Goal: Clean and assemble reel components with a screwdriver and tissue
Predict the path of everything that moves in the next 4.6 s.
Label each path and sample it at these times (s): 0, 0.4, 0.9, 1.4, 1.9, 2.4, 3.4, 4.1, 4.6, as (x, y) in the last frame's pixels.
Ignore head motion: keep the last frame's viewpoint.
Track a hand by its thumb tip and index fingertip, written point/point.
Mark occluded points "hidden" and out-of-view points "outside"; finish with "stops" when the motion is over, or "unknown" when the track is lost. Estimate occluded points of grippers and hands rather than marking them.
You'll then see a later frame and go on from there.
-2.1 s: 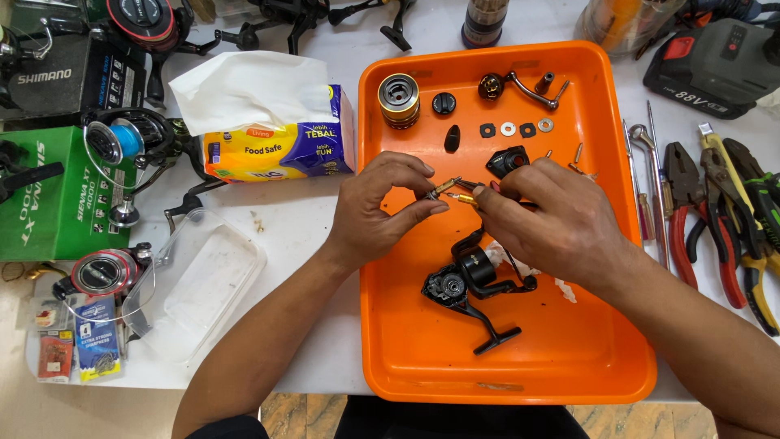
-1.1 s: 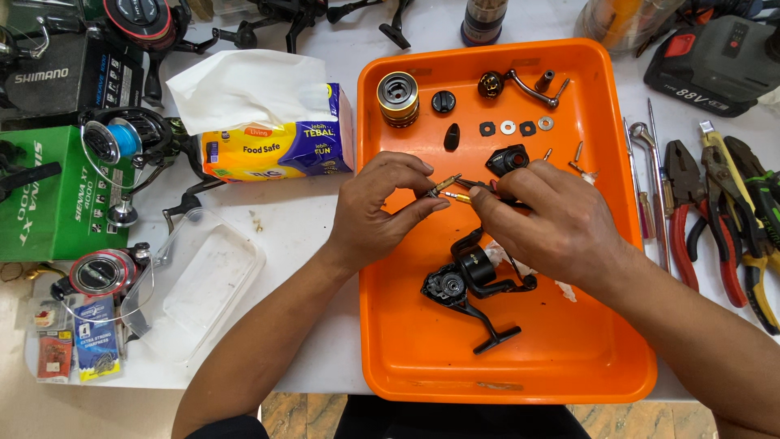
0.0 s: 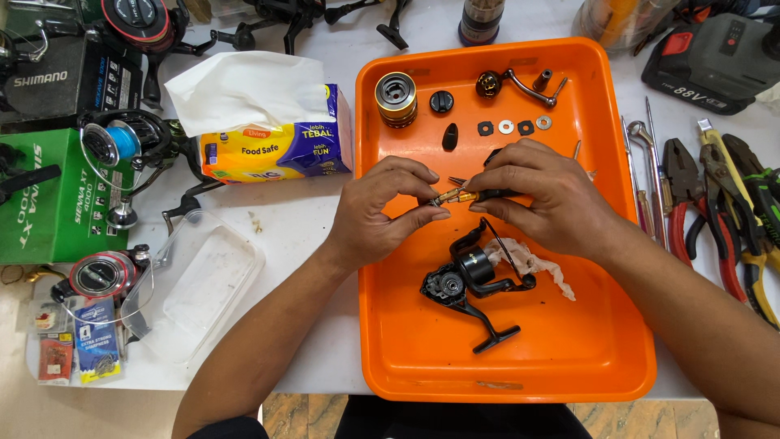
metal reel shaft with brass tip and small gear: (439, 200) (436, 201) (438, 200) (439, 199) (435, 196) (437, 193) (422, 179) (428, 183) (430, 184)
small black and orange screwdriver: (485, 195) (487, 192) (489, 189) (490, 187) (513, 164) (503, 189) (500, 197) (483, 187) (483, 191)
left hand: (447, 209)/(436, 194) (449, 207)/(436, 194) (449, 204)/(440, 195) (450, 201)/(443, 196) (446, 197)/(437, 190) (439, 205)/(430, 185) (424, 191)/(414, 173) (423, 193)/(416, 180) (423, 196)/(417, 180)
right hand: (473, 201)/(470, 187) (473, 201)/(468, 186) (475, 198)/(466, 181) (475, 197)/(468, 179) (498, 170)/(496, 155) (484, 198)/(478, 173) (493, 206)/(490, 192) (457, 196)/(465, 190) (453, 194)/(458, 190)

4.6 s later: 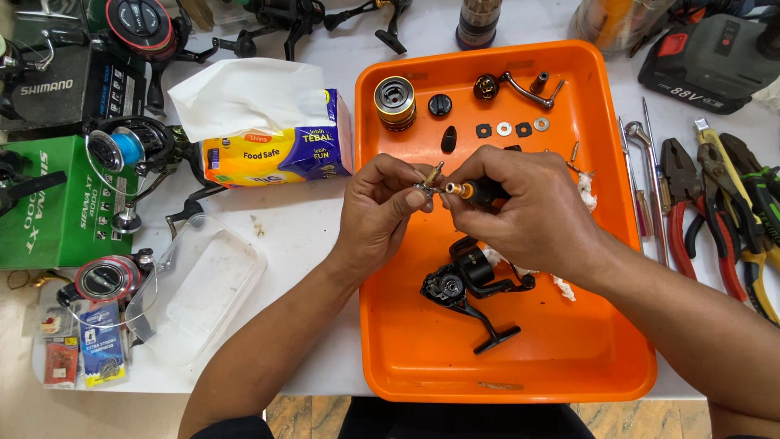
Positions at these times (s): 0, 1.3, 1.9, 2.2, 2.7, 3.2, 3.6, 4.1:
metal reel shaft with brass tip and small gear: (429, 185) (419, 173) (443, 207) (446, 208) (449, 210) stops
small black and orange screwdriver: (480, 191) (515, 186) (536, 244) (544, 262) stops
left hand: (422, 197)/(416, 182) (420, 184)/(408, 168) (454, 216)/(441, 203) (458, 218)/(442, 207) (456, 212)/(448, 208) stops
right hand: (452, 195)/(456, 191) (508, 196)/(505, 179) (531, 249)/(552, 237) (522, 224)/(522, 195) (466, 208)/(457, 194) (462, 214)/(459, 199) (467, 215)/(460, 201) (461, 214)/(450, 203)

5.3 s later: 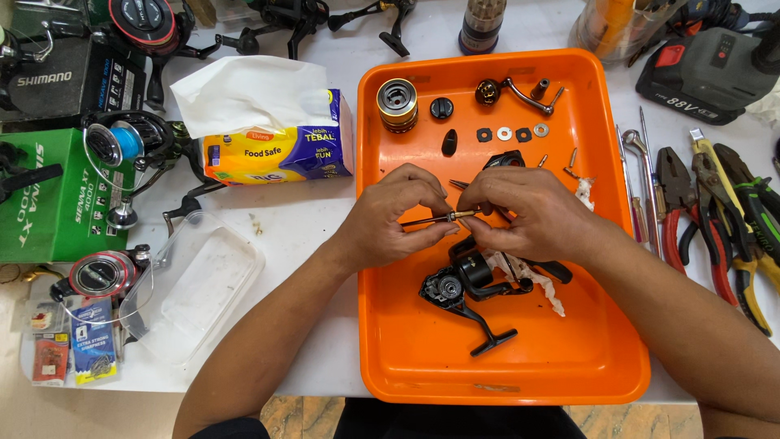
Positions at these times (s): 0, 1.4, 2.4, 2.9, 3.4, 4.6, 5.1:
metal reel shaft with brass tip and small gear: (448, 216) (448, 216) (444, 211) (401, 152) (390, 147) (433, 198) (441, 198)
left hand: (455, 224)/(448, 214) (456, 224)/(448, 217) (450, 216)/(442, 211) (403, 164)/(388, 153) (391, 159)/(377, 151) (440, 208)/(430, 191) (444, 209)/(445, 186)
right hand: (462, 218)/(457, 209) (465, 217)/(462, 209) (475, 206)/(475, 201) (478, 186)/(478, 181) (424, 155)/(427, 151) (454, 195)/(447, 189) (458, 196)/(452, 188)

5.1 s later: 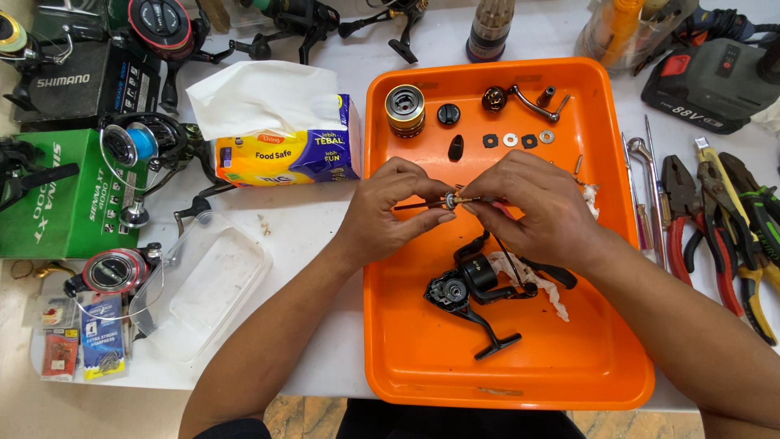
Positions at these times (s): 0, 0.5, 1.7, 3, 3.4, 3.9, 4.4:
metal reel shaft with brass tip and small gear: (448, 201) (453, 206) (456, 212) (432, 195) (418, 178) (405, 167) (411, 171)
small metal ring bearing: hidden hidden (467, 212) (514, 199) (495, 187) (461, 176) (431, 166)
left hand: (451, 212)/(452, 190) (455, 215)/(454, 195) (457, 224)/(460, 204) (436, 209)/(442, 181) (422, 192)/(428, 166) (409, 182)/(415, 154) (416, 186)/(419, 158)
right hand: (465, 200)/(459, 191) (460, 204)/(460, 198) (465, 211)/(467, 206) (516, 201)/(508, 192) (499, 188)/(495, 176) (444, 165)/(446, 154) (484, 184)/(497, 173)

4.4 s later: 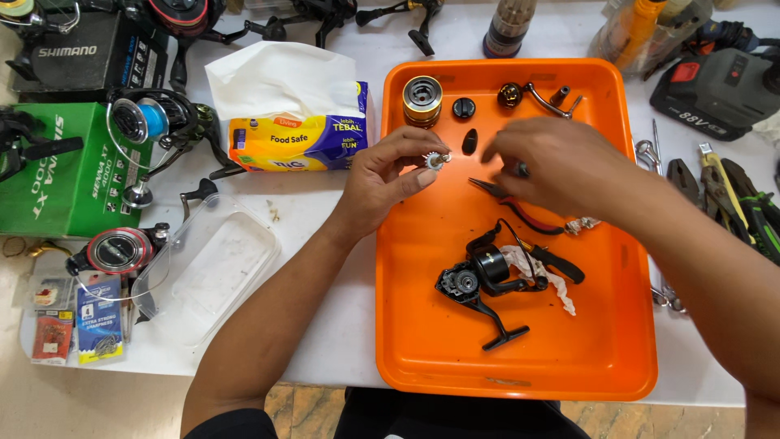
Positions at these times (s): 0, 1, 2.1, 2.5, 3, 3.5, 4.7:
metal reel shaft with brass tip and small gear: (434, 160) (457, 186) hidden hidden hidden (472, 190) (472, 191)
crumpled strip of white tissue: (535, 267) (586, 201) (483, 185) (480, 192) (476, 191) (485, 209) (483, 211)
left hand: (439, 175)/(443, 147) (458, 199)/(467, 175) (469, 198)/(470, 189) (465, 201)/(463, 206) (460, 192)/(459, 195) (468, 199)/(469, 199) (467, 199)/(468, 200)
right hand: (502, 177)/(515, 167) (602, 201)/(598, 193) (485, 183)/(484, 170) (476, 191)/(478, 183) (474, 183)/(476, 175) (484, 199)/(494, 198) (480, 206)/(497, 204)

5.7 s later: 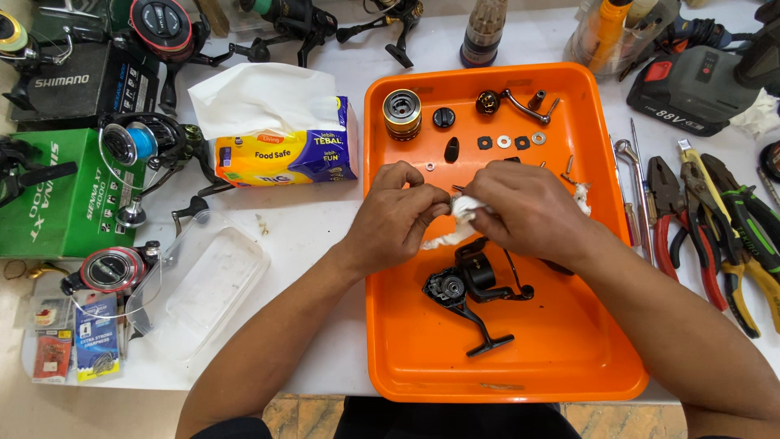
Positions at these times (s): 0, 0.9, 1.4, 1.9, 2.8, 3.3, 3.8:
metal reel shaft with brass tip and small gear: hidden (443, 190) (440, 184) (435, 180) (443, 186) (438, 184) (432, 178)
crumpled strip of white tissue: (463, 213) (455, 194) (473, 165) (476, 165) (451, 190) (463, 168) (446, 180)
left hand: (445, 204)/(446, 207) (436, 192)/(441, 194) (430, 187)/(435, 190) (432, 183)/(433, 184) (440, 193)/(442, 192) (434, 188)/(433, 189) (432, 192)/(432, 185)
right hand: (464, 202)/(476, 207) (456, 199)/(448, 180) (475, 169)/(472, 157) (500, 156)/(502, 144) (464, 189)/(461, 172) (480, 169)/(483, 156) (459, 190)/(457, 164)

